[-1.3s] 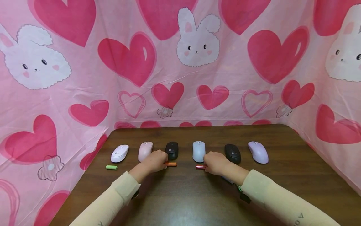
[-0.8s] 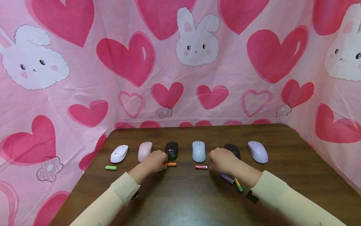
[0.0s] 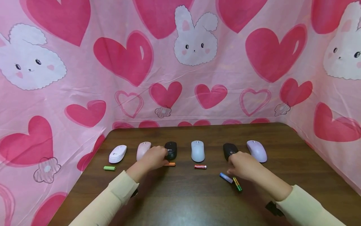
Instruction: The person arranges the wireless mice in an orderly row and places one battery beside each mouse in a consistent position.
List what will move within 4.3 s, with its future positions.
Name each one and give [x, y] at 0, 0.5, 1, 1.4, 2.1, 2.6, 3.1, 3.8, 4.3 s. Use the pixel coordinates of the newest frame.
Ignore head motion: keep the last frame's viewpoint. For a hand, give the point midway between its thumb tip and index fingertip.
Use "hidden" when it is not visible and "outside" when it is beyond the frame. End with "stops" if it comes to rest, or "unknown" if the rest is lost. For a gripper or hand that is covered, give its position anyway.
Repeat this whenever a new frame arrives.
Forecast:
left hand: [167, 162] [180, 160] [194, 163] [204, 168] [219, 176] [220, 179] [220, 180] [220, 179] [221, 177]
right hand: [231, 174] [239, 184] [240, 189] [240, 192] [241, 193] [240, 194] [242, 193] [245, 193] [248, 188]

